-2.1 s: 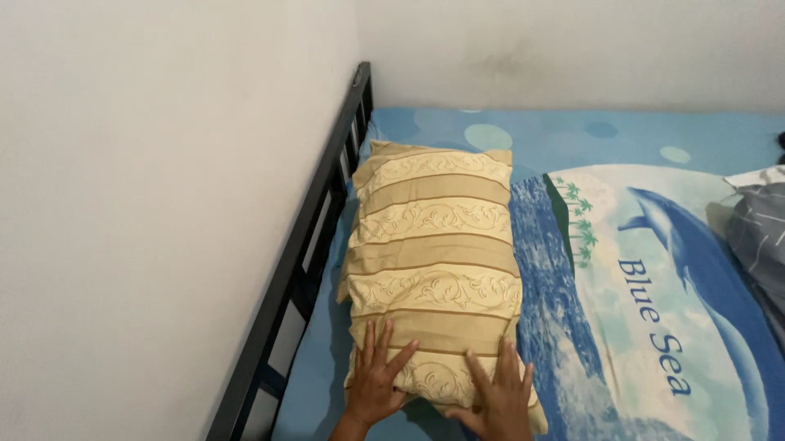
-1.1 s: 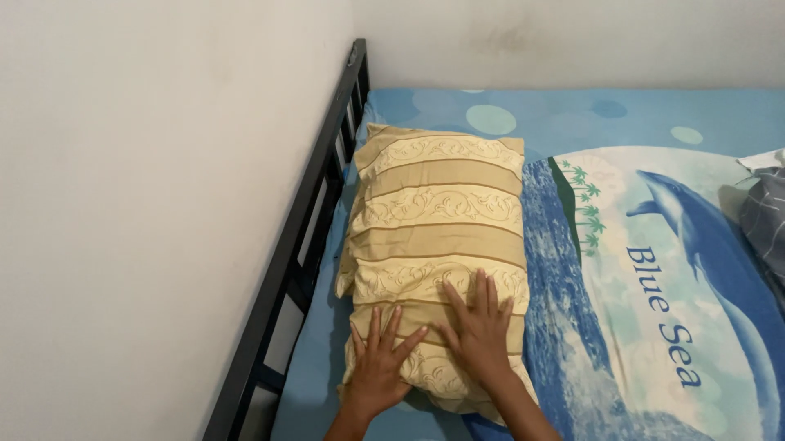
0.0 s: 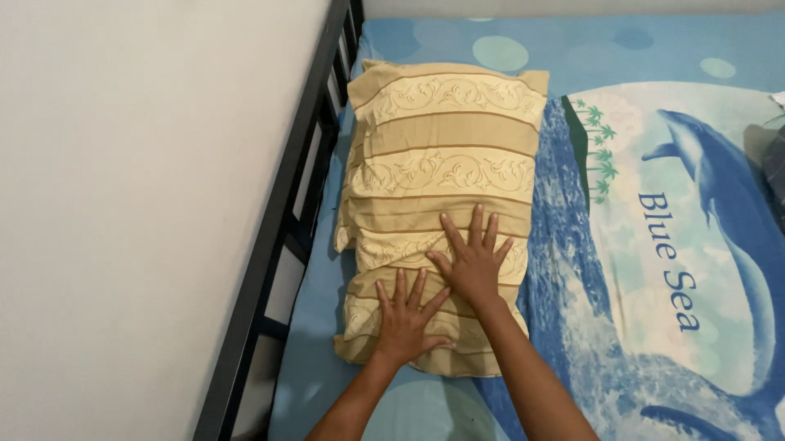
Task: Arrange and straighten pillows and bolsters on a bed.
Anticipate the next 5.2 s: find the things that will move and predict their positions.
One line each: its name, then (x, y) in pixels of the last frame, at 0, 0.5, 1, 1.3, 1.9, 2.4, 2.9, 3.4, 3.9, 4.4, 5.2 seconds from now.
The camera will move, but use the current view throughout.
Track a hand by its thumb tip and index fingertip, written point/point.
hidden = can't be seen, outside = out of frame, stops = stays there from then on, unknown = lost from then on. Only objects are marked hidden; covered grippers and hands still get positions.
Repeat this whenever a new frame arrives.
yellow and tan striped pillow: (442, 211) (441, 226) (440, 219) (435, 205) (436, 183) (436, 155) (436, 143) (438, 142) (436, 130) (434, 138) (443, 148)
left hand: (450, 343)/(448, 288) (445, 356)/(442, 305) (416, 351)/(431, 335) (412, 337)/(428, 311) (429, 295)/(429, 252) (431, 252)/(430, 207) (434, 234)/(430, 189) (440, 226)/(433, 183) (433, 211)/(431, 167) (440, 233)/(433, 180) (399, 209)/(382, 181)
right hand: (428, 255)/(444, 217) (444, 371)/(452, 325) (456, 357)/(457, 323) (457, 335)/(457, 298) (452, 290)/(452, 239) (452, 246)/(447, 196) (454, 232)/(448, 179) (449, 232)/(452, 176) (446, 212)/(448, 159) (441, 227)/(453, 173) (497, 197)/(525, 188)

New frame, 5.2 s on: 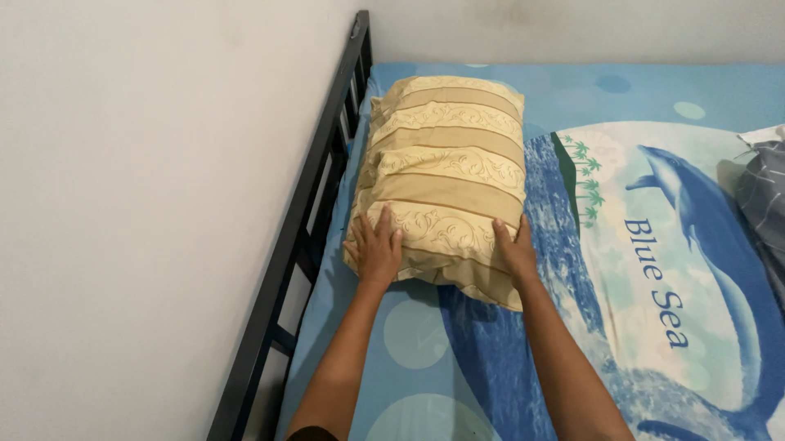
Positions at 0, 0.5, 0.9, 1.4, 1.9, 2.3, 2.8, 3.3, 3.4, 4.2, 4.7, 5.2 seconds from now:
yellow and tan striped pillow: (444, 174) (442, 169) (439, 161) (434, 159) (435, 167) (434, 164) (433, 158) (426, 146) (428, 145) (421, 149) (428, 147) (422, 137)
left hand: (402, 231)/(387, 205) (367, 222)/(368, 232) (364, 223)/(367, 224) (372, 225)/(369, 221) (396, 226)/(373, 200) (388, 210)/(360, 192) (372, 210)/(368, 202) (366, 200)/(362, 194) (371, 197)/(366, 191) (420, 212)/(402, 181) (425, 208)/(407, 176) (425, 287)/(412, 251)
right hand: (496, 220)/(523, 213) (477, 215)/(502, 193) (470, 209)/(490, 187) (473, 207)/(484, 194) (478, 213)/(503, 192) (468, 212)/(497, 186) (464, 210)/(483, 183) (461, 194)/(473, 173) (463, 193)/(476, 174) (460, 191)/(486, 161) (462, 192)/(481, 165) (485, 249)/(514, 221)

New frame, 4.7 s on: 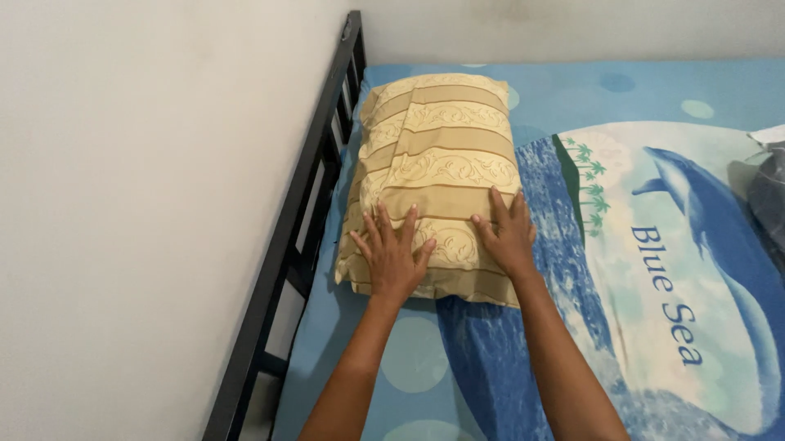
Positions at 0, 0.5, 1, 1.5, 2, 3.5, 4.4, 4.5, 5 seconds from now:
yellow and tan striped pillow: (437, 176) (381, 193) stops
left hand: (434, 241)/(414, 206) (435, 329)/(420, 290) outside outside outside outside outside outside outside
right hand: (474, 219)/(494, 188) (500, 283)/(531, 251) outside/(524, 417) outside outside outside outside outside outside

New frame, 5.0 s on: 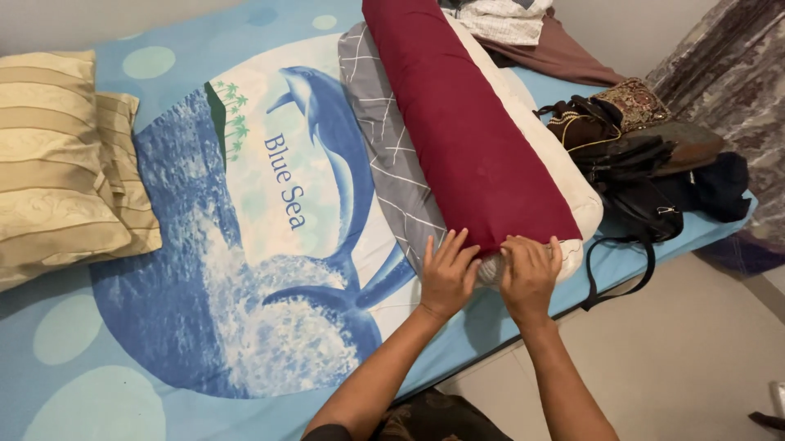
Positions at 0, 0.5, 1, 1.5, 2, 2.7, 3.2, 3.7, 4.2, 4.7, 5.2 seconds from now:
maroon bolster: (466, 130) (461, 131) (467, 115) (475, 135) (464, 138) (465, 142) (451, 147) (429, 155) (428, 172) (407, 203) (380, 216)
left hand: (478, 263)/(475, 247) (458, 252)/(453, 222) (478, 230)/(479, 199) (483, 155)/(455, 129) (477, 132)/(444, 106) (461, 116)/(426, 98) (441, 128)/(412, 104) (413, 140)/(382, 117) (394, 176)/(372, 170) (375, 203)/(362, 195) (340, 225)/(339, 219)
right hand: (505, 249)/(505, 246) (483, 256)/(483, 254) (514, 207)/(519, 204) (529, 143)/(534, 130) (511, 127)/(518, 117) (501, 111)/(512, 106) (484, 120)/(488, 101) (460, 126)/(458, 101) (427, 155)/(445, 111) (380, 200)/(378, 166) (347, 244)/(334, 214)

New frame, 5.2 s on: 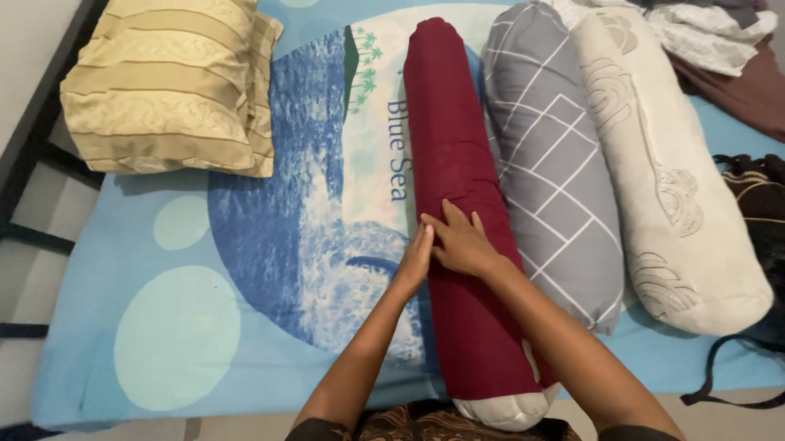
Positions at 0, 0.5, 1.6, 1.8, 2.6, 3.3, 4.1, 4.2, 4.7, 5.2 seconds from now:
maroon bolster: (464, 214) (428, 212) (412, 210) (410, 212) (369, 225) (364, 223) (312, 217) (305, 212) (286, 206) (293, 186)
left hand: (428, 227)/(426, 215) (429, 254)/(414, 223) (409, 277)/(375, 249) (407, 278)/(372, 252) (400, 396)/(394, 322) (376, 374)/(389, 348) (232, 322)/(239, 305) (212, 318)/(221, 301) (148, 308)/(155, 294) (241, 302)/(218, 276)
right hand: (431, 248)/(424, 213) (420, 266)/(421, 224) (470, 277)/(472, 274) (465, 275)/(467, 270) (421, 285)/(438, 257) (402, 292)/(403, 261) (291, 322)/(294, 280) (274, 326)/(276, 282) (253, 348)/(224, 310) (286, 246)/(285, 214)

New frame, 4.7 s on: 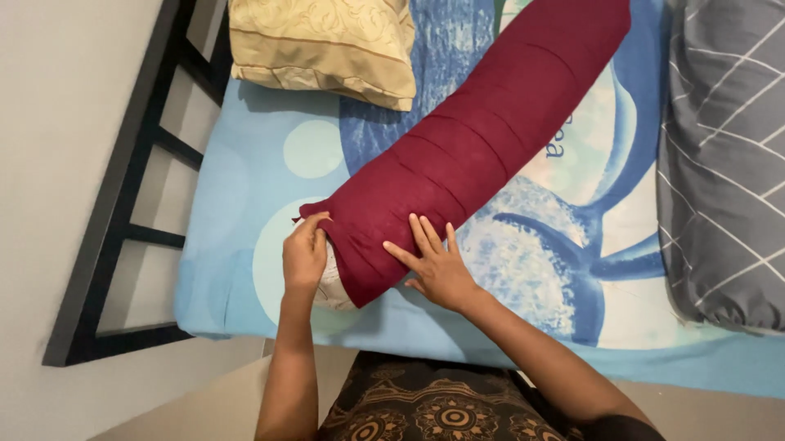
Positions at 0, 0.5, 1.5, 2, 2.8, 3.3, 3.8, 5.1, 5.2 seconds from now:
maroon bolster: (472, 141) (476, 119) (488, 111) (486, 122) (486, 152) (481, 163) (436, 152) (410, 142) (410, 143)
left hand: (320, 229)/(326, 216) (410, 238)/(388, 207) (426, 251)/(406, 213) (415, 255)/(401, 219) (333, 218)/(280, 190) (275, 191)/(271, 186) (222, 121)/(228, 126) (263, 113)/(235, 91) (290, 117)/(266, 92)
right hand: (408, 285)/(387, 243) (442, 186)/(447, 150) (520, 100)/(523, 74) (525, 98)/(525, 101) (530, 149)/(529, 153) (537, 155)/(535, 154) (504, 139)/(500, 139) (433, 143)/(449, 117) (432, 144)/(448, 116)

